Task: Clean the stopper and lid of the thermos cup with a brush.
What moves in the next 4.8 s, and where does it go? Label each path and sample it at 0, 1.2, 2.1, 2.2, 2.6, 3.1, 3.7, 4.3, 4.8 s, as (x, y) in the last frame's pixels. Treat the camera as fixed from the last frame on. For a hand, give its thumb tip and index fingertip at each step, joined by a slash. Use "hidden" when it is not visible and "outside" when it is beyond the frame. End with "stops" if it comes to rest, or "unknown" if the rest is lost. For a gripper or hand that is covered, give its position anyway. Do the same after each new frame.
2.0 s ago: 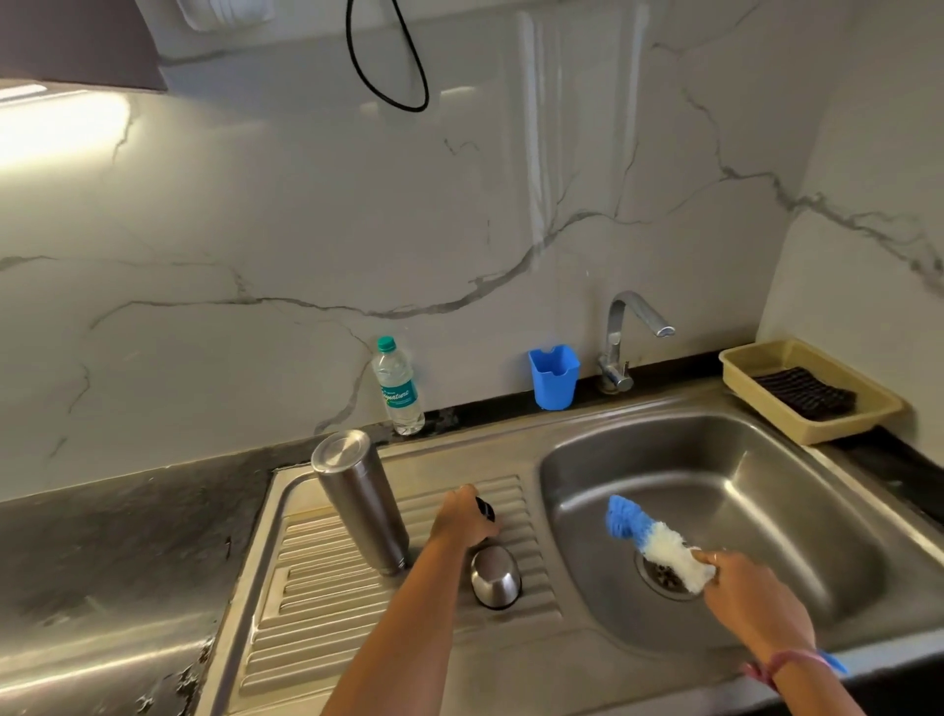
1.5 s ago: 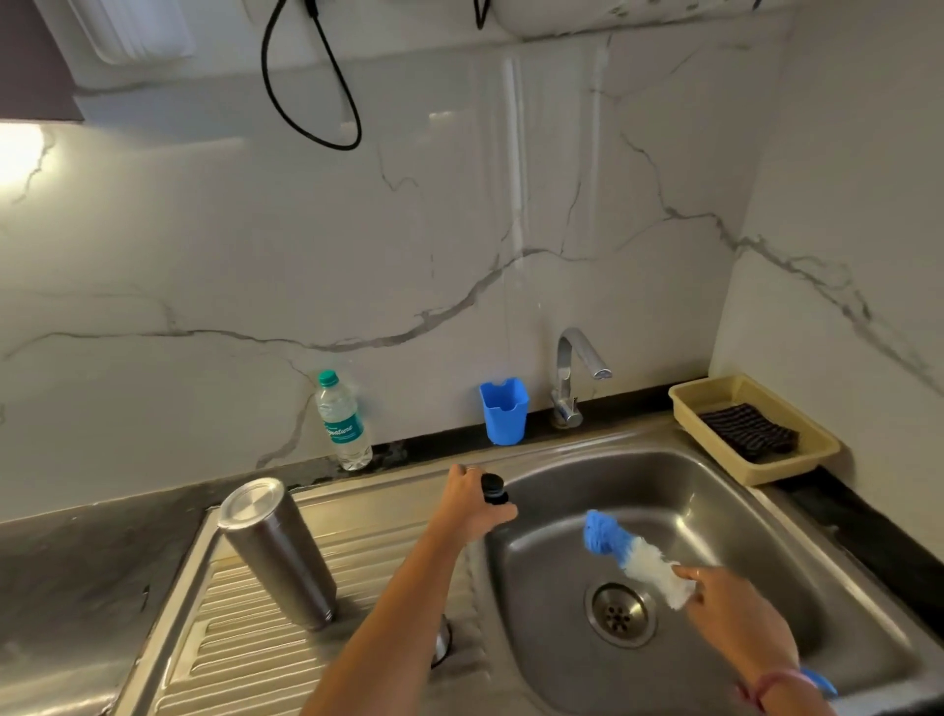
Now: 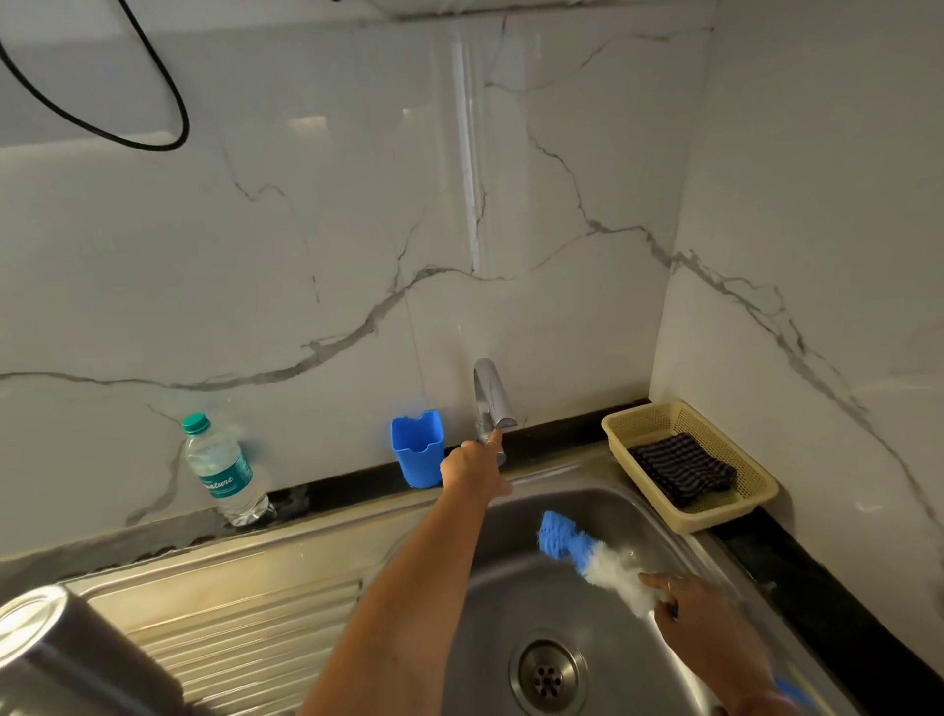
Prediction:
black thermos stopper: hidden hidden (501, 541) (505, 545) (510, 539) (512, 538) (498, 526) (509, 523) (498, 522)
blue and white bottle brush: (605, 565) (601, 570) (590, 544) (569, 552) (564, 551) (553, 542) (563, 545) (556, 523) (551, 523)
left hand: (499, 478)/(494, 422) (491, 504)/(483, 428) (513, 536)/(500, 526) (502, 534)/(496, 528) (499, 521)/(510, 528) (501, 518)/(514, 528) (496, 501)/(496, 505) (507, 500)/(500, 503) (501, 508)/(491, 504)
right hand: (655, 600)/(636, 569) (652, 607)/(630, 572) (636, 593)/(616, 561) (616, 597)/(596, 562) (606, 600)/(589, 559) (592, 590)/(575, 545) (602, 590)/(583, 525) (604, 555)/(579, 500) (602, 553)/(570, 496)

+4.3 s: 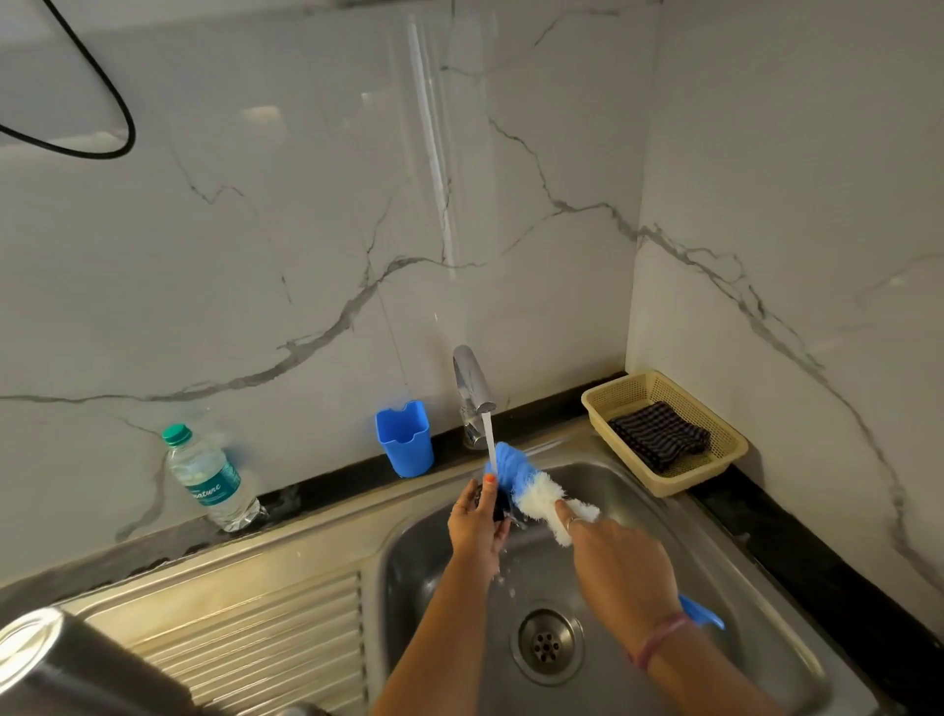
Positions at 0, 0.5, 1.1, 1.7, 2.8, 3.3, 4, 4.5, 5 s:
blue and white bottle brush: (541, 497) (536, 498) (543, 491) (541, 495) (540, 510) (554, 505) (550, 517) (541, 528) (547, 517)
right hand: (588, 523)/(562, 474) (586, 521)/(553, 471) (587, 516)/(561, 473) (592, 525)/(562, 475) (582, 568)/(567, 519) (602, 552)/(583, 497) (599, 572)/(578, 500) (589, 589)/(570, 515) (595, 577)/(573, 509)

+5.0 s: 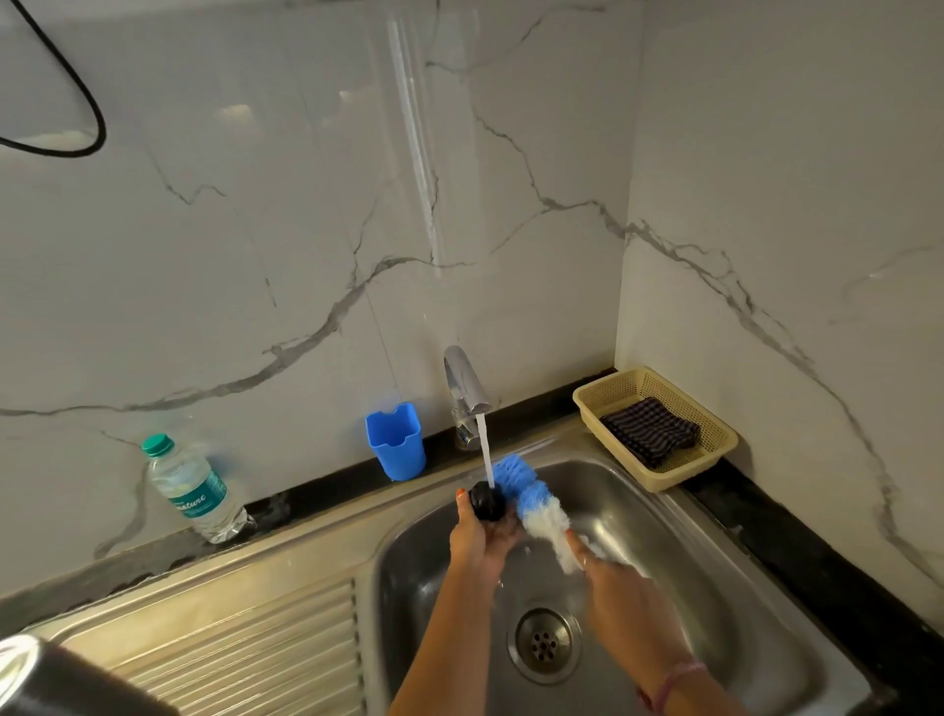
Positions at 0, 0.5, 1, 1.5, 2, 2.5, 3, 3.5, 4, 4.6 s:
blue and white bottle brush: (544, 518) (535, 505) (511, 526) (524, 511) (528, 514) (519, 508) (522, 509) (531, 505) (527, 507) (541, 532)
left hand: (473, 491)/(491, 502) (475, 494)/(487, 492) (469, 490)/(486, 487) (471, 487)/(485, 484) (471, 475)/(490, 474) (481, 487)/(496, 487) (477, 480)/(497, 475) (484, 484)/(500, 486) (481, 486)/(496, 491) (482, 479)/(491, 494)
right hand: (594, 576)/(570, 509) (559, 548)/(563, 506) (549, 567)/(546, 530) (564, 551)/(556, 533) (567, 556)/(561, 551) (557, 549)/(553, 535) (561, 550)/(558, 532) (565, 547)/(558, 529) (564, 550)/(561, 530) (580, 578)/(579, 548)

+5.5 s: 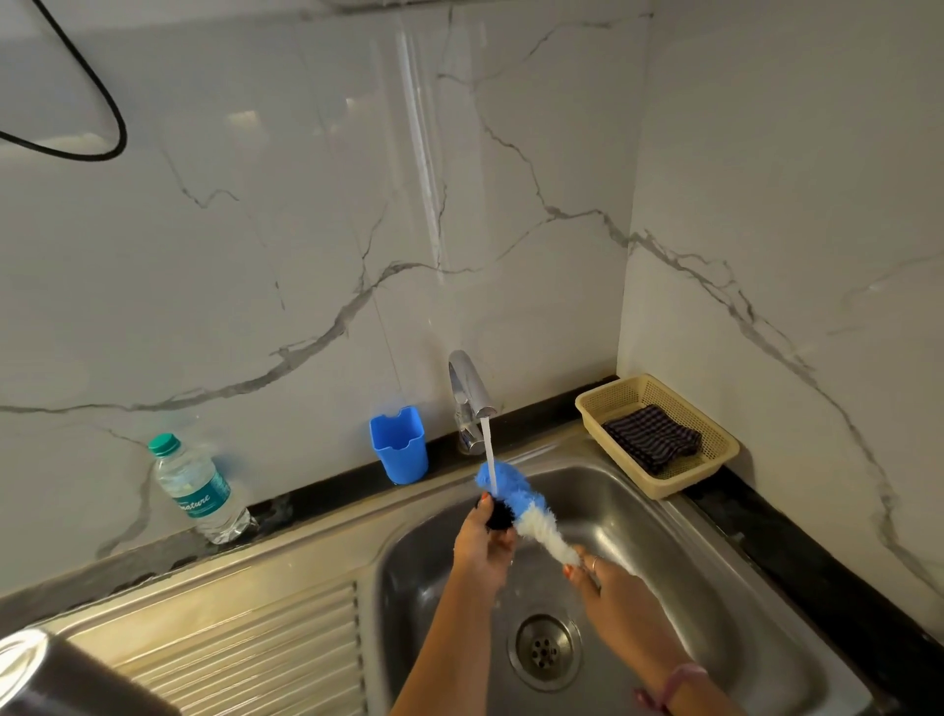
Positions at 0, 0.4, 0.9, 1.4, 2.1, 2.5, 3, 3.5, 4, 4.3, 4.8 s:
black thermos stopper: (499, 514) (504, 511) (496, 519) (500, 516) (495, 514) (494, 513) (493, 514) (503, 513) (489, 513) (478, 488) (481, 480)
blue and white bottle brush: (537, 523) (549, 520) (536, 525) (538, 521) (530, 523) (534, 522) (529, 524) (549, 516) (541, 518) (572, 535) (570, 528)
left hand: (497, 504)/(502, 506) (500, 512)/(501, 504) (497, 515)/(502, 507) (499, 515)/(504, 507) (496, 496)/(502, 496) (491, 488)/(502, 488) (502, 493)/(505, 495) (522, 527)/(506, 511) (518, 536)/(482, 494) (493, 518)/(460, 440) (489, 508)/(464, 429)
right hand: (569, 561)/(567, 542) (577, 555)/(573, 538) (570, 563)/(569, 538) (570, 556)/(565, 531) (563, 567)/(563, 540) (567, 565)/(564, 543) (565, 564)/(563, 543) (583, 540)/(579, 526) (574, 547)/(567, 523) (599, 562)/(591, 537) (599, 553)/(594, 531)

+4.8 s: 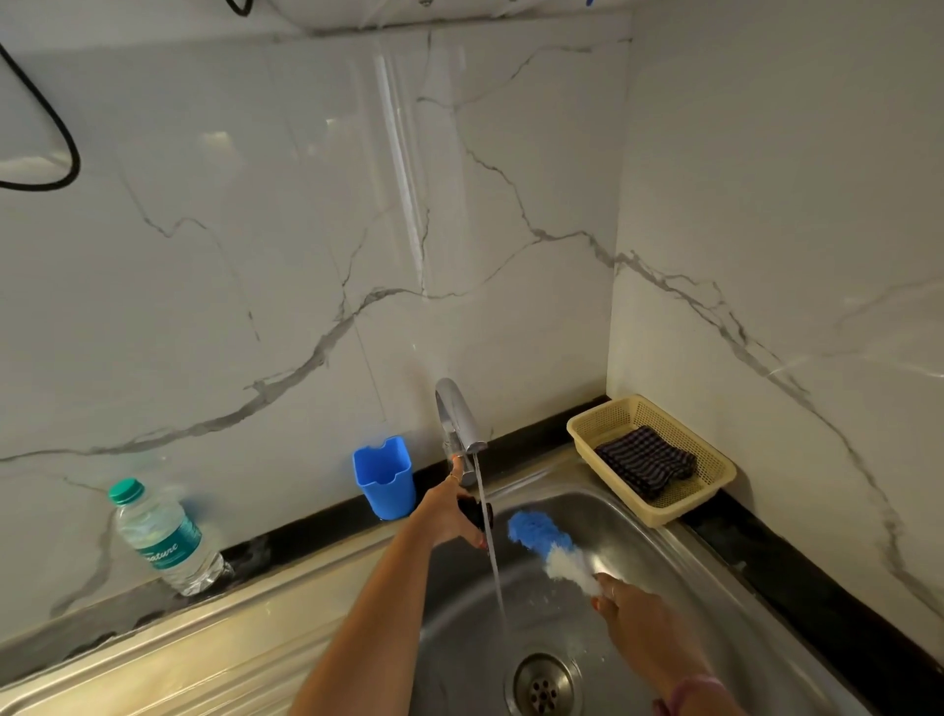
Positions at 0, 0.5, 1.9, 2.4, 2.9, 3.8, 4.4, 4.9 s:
black thermos stopper: (472, 514) (469, 534) (350, 676) (261, 712) outside outside stops
steel thermos lid: hidden hidden outside outside outside outside (434, 671) (478, 561)
blue and white bottle brush: (568, 564) (565, 563) (482, 604) (449, 649) (437, 672) (476, 671) (565, 618) (592, 571)
left hand: (482, 544)/(453, 459) (476, 566)/(461, 497) (372, 697)/(342, 664) outside/(250, 708) outside/(232, 710) outside (472, 667)/(412, 585) (500, 546)/(459, 456)
right hand: (599, 591)/(592, 565) (596, 590)/(587, 569) (517, 647)/(513, 618) (477, 706)/(489, 665) outside/(478, 690) outside/(515, 689) (599, 676)/(599, 642) (627, 620)/(622, 586)

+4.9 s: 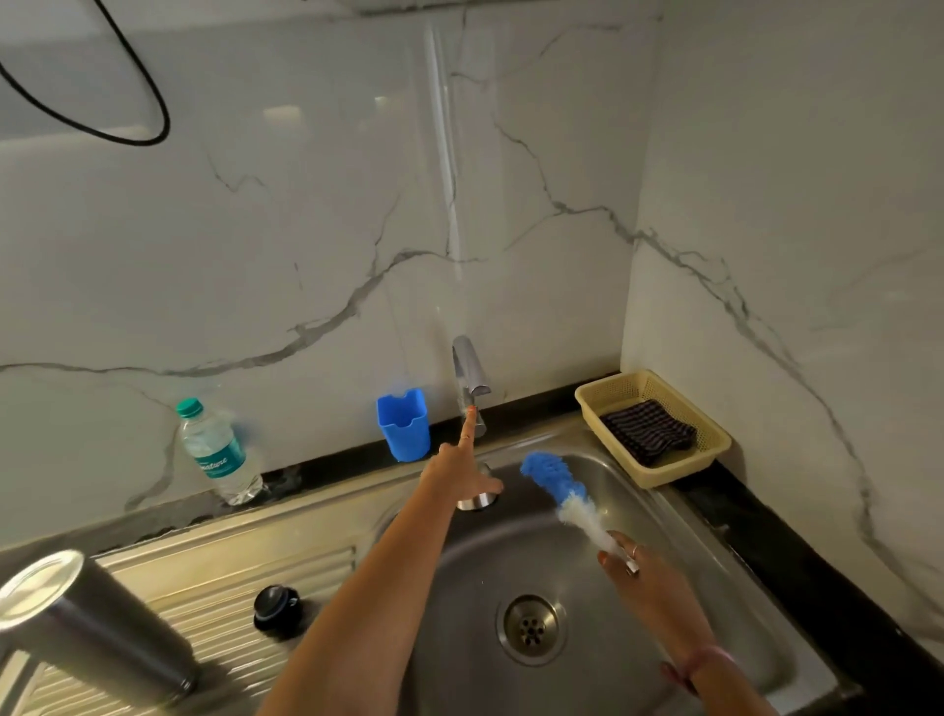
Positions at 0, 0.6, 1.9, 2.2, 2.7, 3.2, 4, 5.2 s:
steel thermos lid: (476, 492) (471, 473) (461, 477) (460, 479) (458, 479) (465, 486) (490, 484) (490, 490)
blue and white bottle brush: (578, 512) (575, 500) (573, 504) (573, 505) (574, 507) (568, 508) (549, 491) (537, 518)
left hand: (499, 487)/(470, 406) (488, 470)/(475, 402) (477, 478)/(465, 405) (476, 478)/(464, 405) (475, 481)/(462, 405) (486, 490)/(445, 436) (489, 461)/(492, 487) (489, 466)/(494, 485)
right hand: (603, 554)/(605, 528) (598, 539)/(604, 514) (595, 540)/(601, 516) (596, 540)/(604, 517) (599, 542)/(605, 521) (591, 543)/(595, 531) (606, 497)/(557, 471) (556, 524)/(551, 532)

